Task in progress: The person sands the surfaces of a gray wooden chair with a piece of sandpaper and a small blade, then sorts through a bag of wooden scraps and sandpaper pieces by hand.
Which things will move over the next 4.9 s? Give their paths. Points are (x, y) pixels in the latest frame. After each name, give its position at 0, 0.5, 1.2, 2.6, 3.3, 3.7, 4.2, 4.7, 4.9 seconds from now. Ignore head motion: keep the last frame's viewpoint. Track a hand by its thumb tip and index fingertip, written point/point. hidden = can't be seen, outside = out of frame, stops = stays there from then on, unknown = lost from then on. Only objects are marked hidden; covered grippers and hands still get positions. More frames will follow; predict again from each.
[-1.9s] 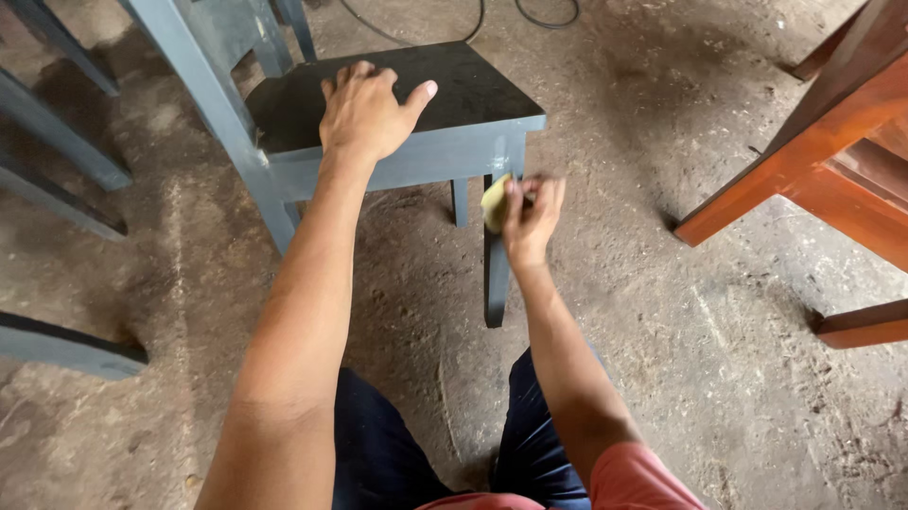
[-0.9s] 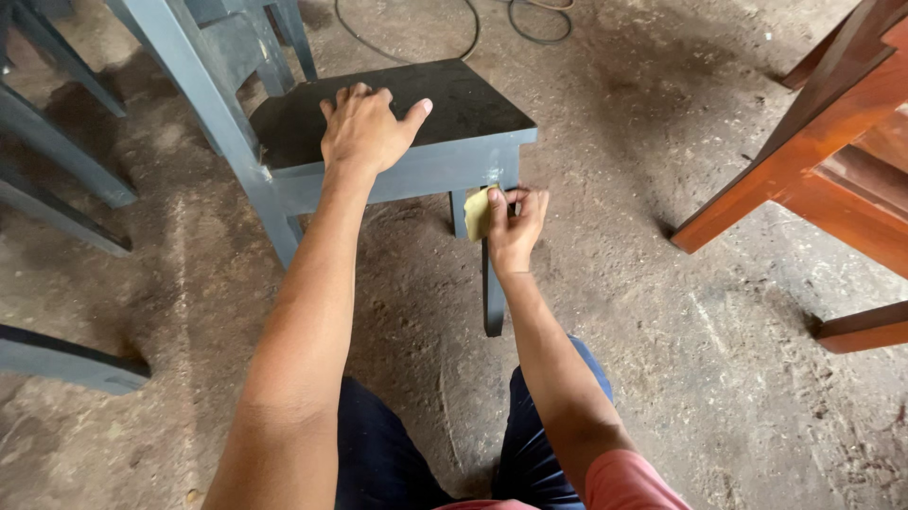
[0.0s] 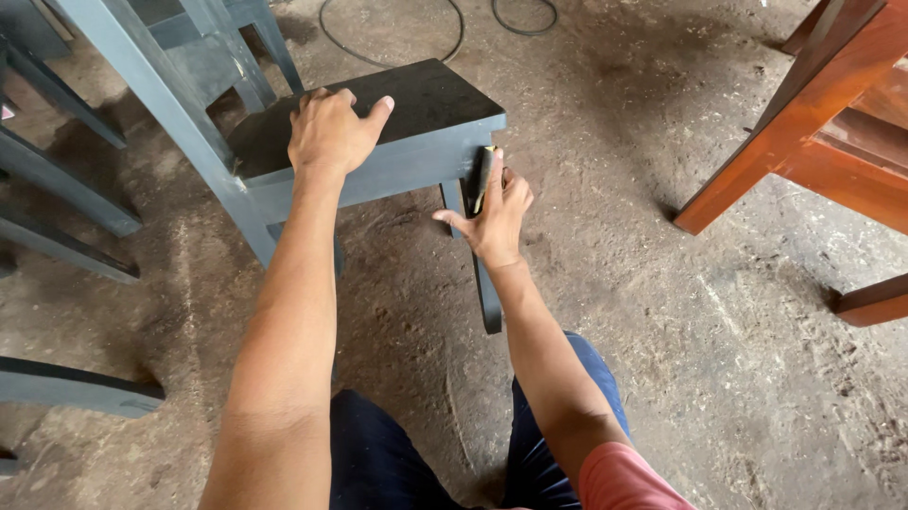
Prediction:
gray wooden chair: (335, 139) (319, 137) (319, 137) (298, 159) (302, 147) (296, 143) stops
folded yellow and gray sandpaper: (481, 177) (449, 171) (537, 135) (428, 162) (469, 140) (428, 138) (422, 144) (432, 142) (431, 142)
left hand: (388, 104)/(350, 105) (384, 105)/(343, 101) (370, 103)/(339, 103) (357, 113)/(325, 112) (352, 101)/(336, 150) (347, 117)/(333, 133) stops
right hand: (440, 217)/(500, 161) (451, 151)/(413, 148) (528, 147)/(536, 144) (460, 160)/(417, 147) (503, 139)/(477, 132) (442, 149)/(421, 146) (437, 150)/(419, 145) (456, 143)/(424, 135) (459, 145)/(426, 137)

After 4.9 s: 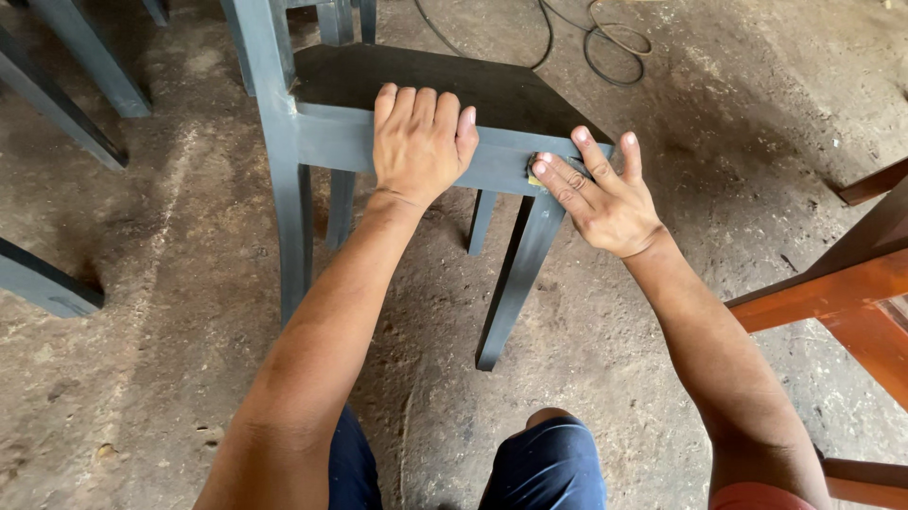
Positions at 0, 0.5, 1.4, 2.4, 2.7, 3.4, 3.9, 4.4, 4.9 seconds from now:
gray wooden chair: (406, 108) (407, 109) (409, 110) (420, 108) (427, 105) (427, 64) (452, 89) (459, 98) (443, 108)
folded yellow and gray sandpaper: (539, 170) (540, 174) (569, 178) (570, 179) (571, 199) (571, 243) (575, 228) (580, 227) (561, 204)
left hand: (471, 109)/(448, 121) (473, 114)/(448, 125) (474, 115)/(450, 126) (475, 114)/(452, 125) (479, 123)/(457, 129) (460, 56)/(441, 73) (457, 93)/(442, 101) (457, 104)/(444, 108) (446, 116)/(435, 116)
right hand: (565, 185)/(538, 164) (571, 188)/(542, 166) (587, 189)/(558, 170) (584, 209)/(585, 175) (590, 202)/(589, 172) (566, 243)/(576, 235) (574, 238)/(583, 222) (580, 232)/(588, 215) (549, 190)/(556, 179)

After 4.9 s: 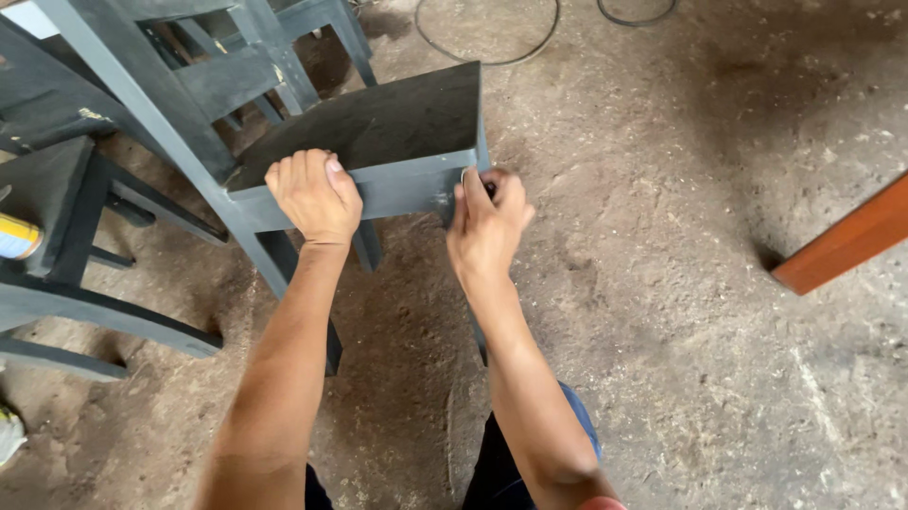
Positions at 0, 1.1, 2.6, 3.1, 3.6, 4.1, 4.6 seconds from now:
gray wooden chair: (333, 153) (335, 141) (355, 201) (379, 222) (377, 216) (416, 230) (416, 230)
folded yellow and gray sandpaper: (480, 191) (536, 123) (516, 208) (575, 187) (386, 258) hidden hidden
small yellow-labeled tin of filler: (16, 237) (16, 237) (16, 237) (16, 237) (16, 237) (16, 237) (122, 299)
round metal tin lid: hidden (10, 249) (10, 249) (10, 249) (10, 249) (10, 249) (82, 298)
small metal blade: hidden (16, 238) (16, 238) (16, 238) (16, 238) (16, 238) (211, 305)
left hand: (334, 160)/(334, 161) (384, 154)/(345, 137) (366, 276)/(324, 236) (315, 290)/(302, 287) (294, 248)/(281, 237) (151, 307)/(105, 303) (121, 229)/(82, 215)
right hand: (460, 182)/(466, 170) (556, 136)/(546, 123) (540, 219)/(529, 216) (609, 180)/(595, 194) (441, 252)/(445, 254) (371, 253)/(381, 217) (392, 236)/(412, 212)

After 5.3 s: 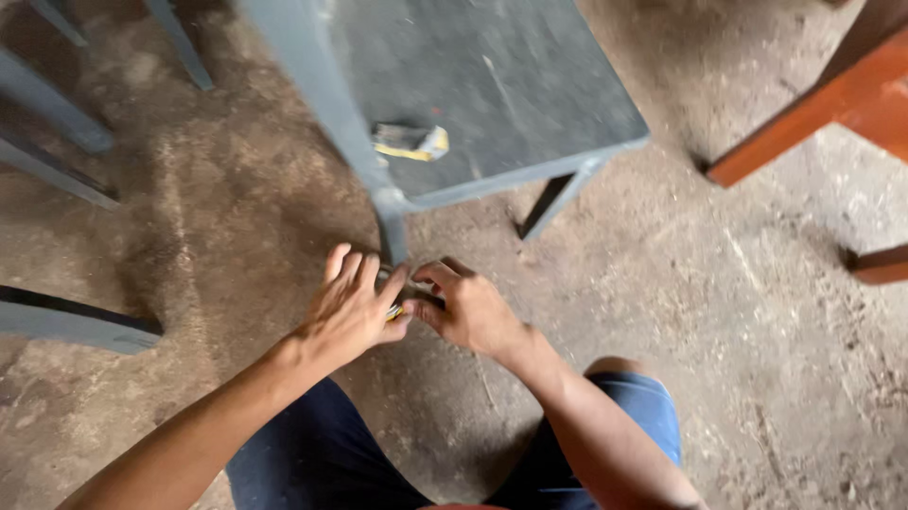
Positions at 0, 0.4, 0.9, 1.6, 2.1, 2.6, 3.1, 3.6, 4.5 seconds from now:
gray wooden chair: (447, 92) (447, 92) (447, 92) (447, 92) (447, 92) (447, 92) (447, 92) (422, 183) (407, 41)
small yellow-labeled tin of filler: (393, 303) (489, 281) (522, 297) (492, 324) (487, 322) (493, 328) (491, 316) (490, 305) (490, 305)
round metal tin lid: (390, 285) (612, 272) (610, 273) (576, 296) (559, 317) stops
small metal blade: (418, 288) (513, 264) (546, 283) (526, 301) (504, 316) (506, 324) (518, 318) (531, 312) (507, 146)
left hand: (402, 322)/(402, 269) (506, 305)/(498, 239) (536, 303)/(516, 274) (506, 332)/(484, 299) (497, 344)/(475, 311) (503, 341)/(482, 316) (515, 320)/(512, 315) (391, 191)/(379, 169) (478, 68)/outside
right hand: (401, 304)/(418, 271) (589, 289)/(583, 283) (588, 278)/(578, 278) (554, 302)/(556, 300) (536, 314)/(507, 312) (534, 315)/(522, 321) (539, 317)/(541, 328) (567, 300)/(542, 302) (570, 126)/(565, 114)

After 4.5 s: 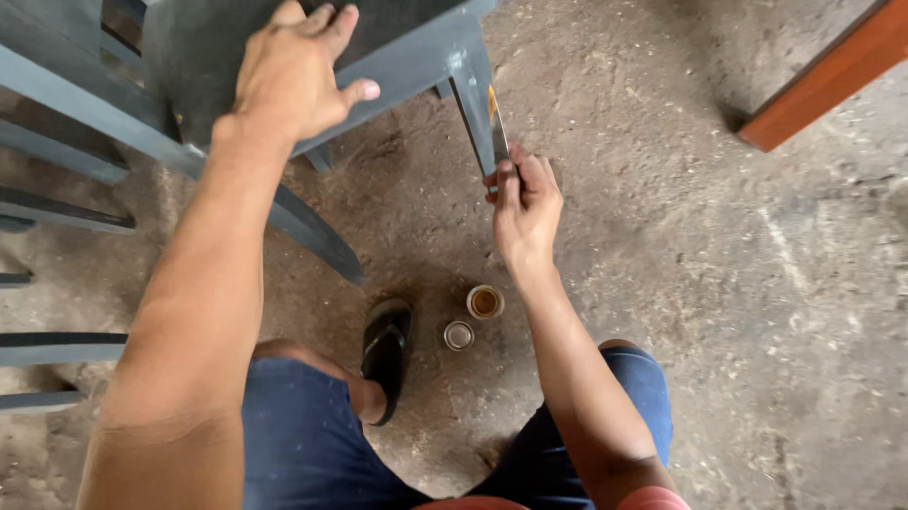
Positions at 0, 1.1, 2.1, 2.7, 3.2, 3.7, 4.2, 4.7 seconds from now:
gray wooden chair: (284, 78) (307, 15) (296, 18) (297, 20) (299, 13) (294, 13) stops
small metal blade: (499, 135) outside outside (471, 24) (435, 12) (461, 1) (471, 3) outside
left hand: (374, 100)/(347, 3) (373, 7)/outside (369, 10)/outside (365, 17)/outside (378, 15)/outside (375, 21)/outside (378, 24)/outside (378, 20)/outside
right hand: (508, 164)/(503, 144) (460, 27)/outside (451, 20)/outside (475, 33)/(478, 3) (440, 6)/outside (458, 13)/outside (469, 19)/outside (520, 27)/outside

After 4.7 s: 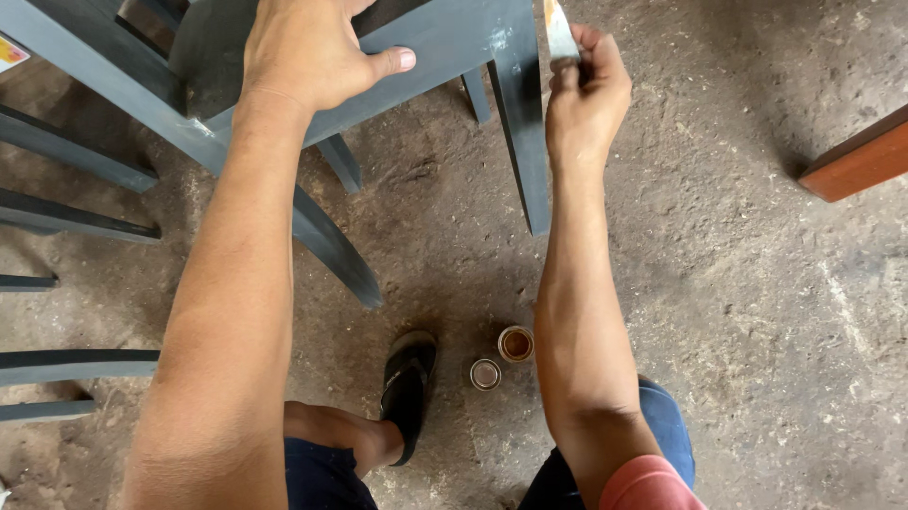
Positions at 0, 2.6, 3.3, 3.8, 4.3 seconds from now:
gray wooden chair: (312, 64) (296, 188) stops
round metal tin lid: (485, 374) (485, 374) (469, 325) (509, 286) (503, 289)
small metal blade: (562, 40) (537, 275) (535, 246) (535, 242) (540, 224)
right hand: (569, 69)/(562, 36) (548, 279)/(548, 279) (543, 254)/(543, 254) (539, 251)/(543, 249) (543, 238)/(541, 228)

